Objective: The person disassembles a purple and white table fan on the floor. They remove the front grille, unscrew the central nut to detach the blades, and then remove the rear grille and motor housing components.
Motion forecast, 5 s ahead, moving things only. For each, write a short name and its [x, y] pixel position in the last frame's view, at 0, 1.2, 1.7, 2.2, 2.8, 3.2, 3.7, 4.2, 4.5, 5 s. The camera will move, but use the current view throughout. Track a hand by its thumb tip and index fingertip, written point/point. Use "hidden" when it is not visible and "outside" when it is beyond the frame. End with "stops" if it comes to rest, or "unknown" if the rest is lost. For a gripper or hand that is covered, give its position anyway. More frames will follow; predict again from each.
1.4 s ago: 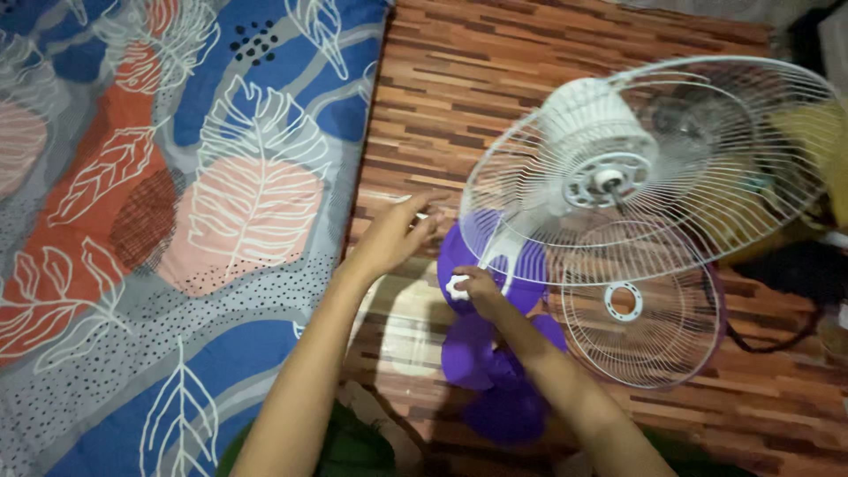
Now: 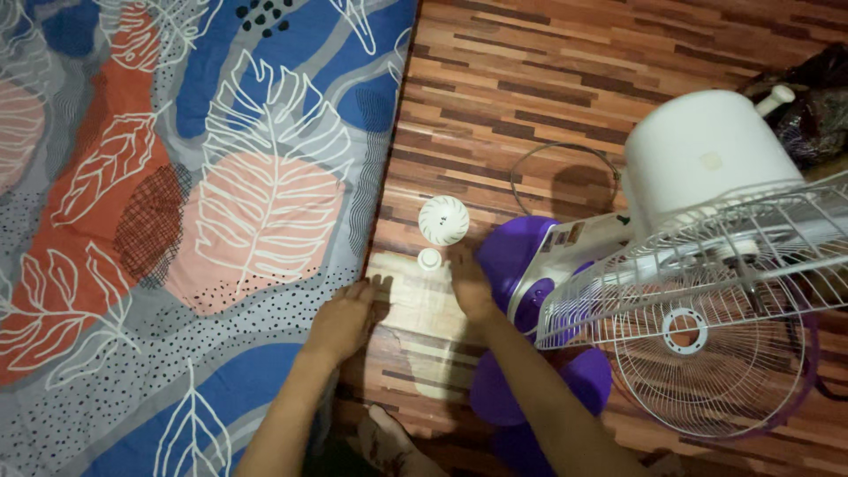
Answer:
white wire rear fan grille: [722, 272] [730, 270] [730, 246] [745, 242] [749, 249] [748, 257] [740, 261] [737, 258] [746, 266] [749, 267]
left hand: [370, 314]/[373, 284] [527, 287]/[512, 230] [527, 226]/[510, 202] [526, 214]/[508, 188] [530, 221]/[515, 197] [538, 224]/[530, 189] [521, 229]/[523, 190] [515, 229]/[504, 186] [529, 223]/[521, 196] [519, 218]/[500, 182]
right hand: [459, 270]/[453, 254] [741, 312]/[731, 298] [750, 287]/[767, 280] [775, 286]/[781, 285] [774, 288]/[784, 286] [742, 289]/[756, 297] [725, 291]/[737, 289] [748, 297]/[754, 299] [740, 300]/[749, 299] [776, 305]/[786, 304]

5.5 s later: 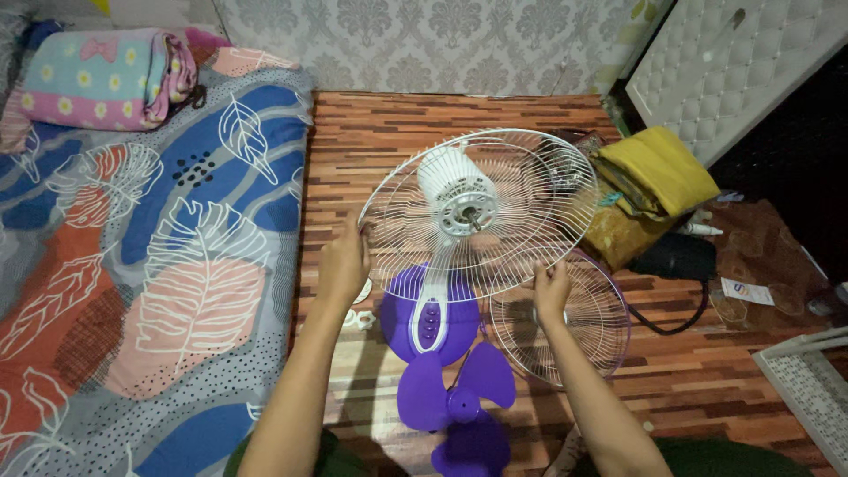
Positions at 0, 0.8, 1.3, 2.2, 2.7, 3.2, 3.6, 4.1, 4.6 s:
white wire rear fan grille: [473, 215] [463, 246] [390, 253] [311, 285] [336, 251] [352, 233] stops
left hand: [364, 234]/[357, 209] [352, 271]/[343, 245] [275, 288]/[260, 267] [230, 344]/[222, 335] [286, 295]/[271, 292] [318, 275]/[312, 284] [322, 269]/[315, 279] [344, 289]/[338, 289] [453, 268]/[434, 241]
right hand: [537, 261]/[542, 268] [544, 292]/[545, 296] [497, 291]/[504, 301] [437, 332]/[432, 328] [455, 339]/[451, 336] [456, 336]/[454, 330] [456, 335]/[454, 329] [456, 349]/[455, 342] [463, 375]/[458, 365]

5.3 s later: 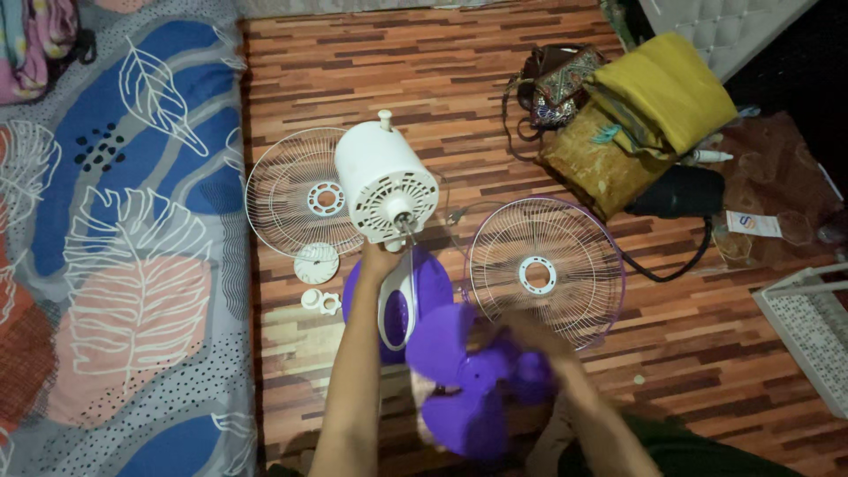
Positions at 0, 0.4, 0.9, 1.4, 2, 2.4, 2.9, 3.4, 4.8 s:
purple three-blade propeller: [482, 370] [499, 238] [443, 205] [429, 213] stops
white fan body with purple base: [394, 261] [397, 265] [392, 269] [390, 270] [392, 281] [393, 300] [404, 322] [419, 317] [404, 304]
left hand: [410, 245]/[393, 221] [410, 250]/[400, 229] [406, 259]/[396, 241] [403, 259]/[396, 243] [404, 265]/[386, 244] [401, 283]/[377, 264] [406, 283]/[401, 268] [405, 272]/[388, 247] [403, 274]/[389, 256]
right hand: [499, 343]/[489, 341] [541, 241]/[537, 232] [472, 222]/[462, 207] [474, 231]/[470, 217] [447, 333]/[440, 330] [448, 345]/[450, 330] [462, 349]/[453, 352] [510, 352]/[497, 353] [439, 317]/[448, 325]

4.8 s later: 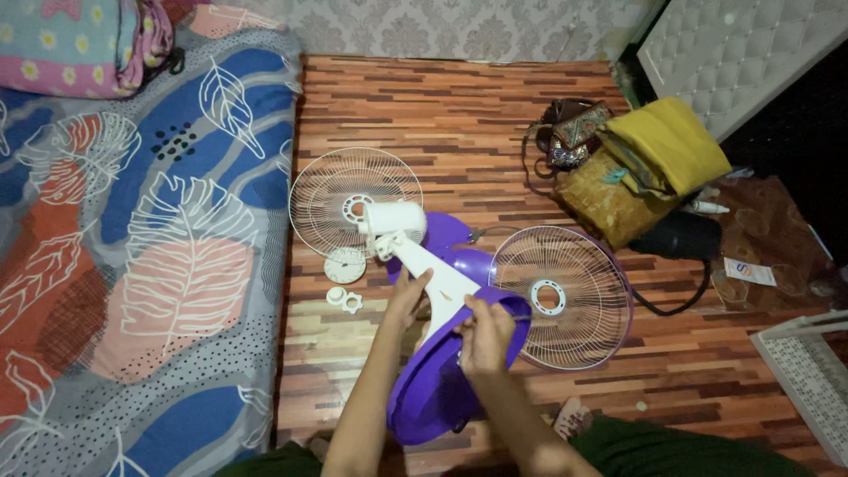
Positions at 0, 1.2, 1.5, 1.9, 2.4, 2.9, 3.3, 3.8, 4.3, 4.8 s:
white fan body with purple base: [435, 291] [401, 288] stops
left hand: [431, 272]/[418, 258] [407, 299]/[406, 279] [387, 274]/[386, 263] [372, 272]/[369, 260] stops
right hand: [468, 300]/[476, 306] [438, 244]/[440, 256] [449, 256]/[447, 266] [425, 321]/[439, 290] [424, 319]/[429, 283] [427, 320]/[428, 288] stops

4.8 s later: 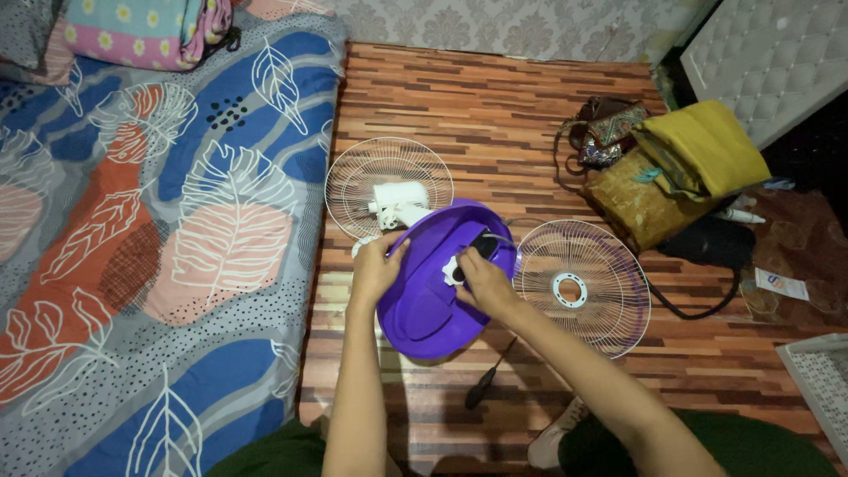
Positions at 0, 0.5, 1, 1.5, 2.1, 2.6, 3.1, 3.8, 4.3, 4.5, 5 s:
right hand: [457, 292]/[458, 260] [463, 291]/[446, 270] [441, 283]/[465, 272] [455, 288]/[449, 262] [476, 299]/[466, 278] [457, 293]/[443, 272] [469, 306]/[454, 288] [453, 303]/[436, 285] [478, 290]/[467, 270] [466, 281]/[451, 262] [465, 303]/[455, 291]

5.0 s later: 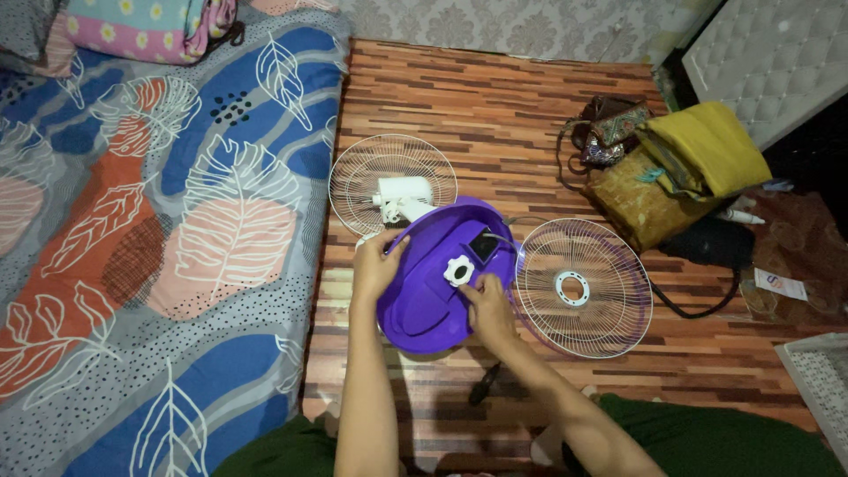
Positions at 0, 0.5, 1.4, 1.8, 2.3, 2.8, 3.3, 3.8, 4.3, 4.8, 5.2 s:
white fan body with purple base: [429, 252] [430, 252] [429, 253] [428, 252] [430, 252] [431, 256] [434, 255] [437, 256] [439, 256] [428, 267] [432, 274]
white lobed plastic nut: [458, 270] [455, 275] [457, 274] [453, 275] [470, 281] [537, 295] [500, 329] [500, 331] [501, 322] stops
left hand: [408, 239]/[405, 230] [406, 240]/[405, 232] [405, 240]/[403, 232] [406, 240]/[403, 231] [405, 240]/[401, 232] [396, 246]/[395, 240] [389, 247]/[386, 242] [393, 248]/[389, 241] [395, 249]/[393, 242] [399, 257]/[395, 249] [407, 277]/[403, 269]
right hand: [471, 298]/[460, 286] [467, 280]/[453, 259] [481, 281]/[468, 262] [458, 287]/[449, 265] [477, 288]/[478, 275] [537, 298]/[551, 301] [498, 331]/[501, 332] [501, 334]/[503, 331] [495, 339]/[497, 335] [510, 284]/[508, 283] [506, 260]/[508, 263]

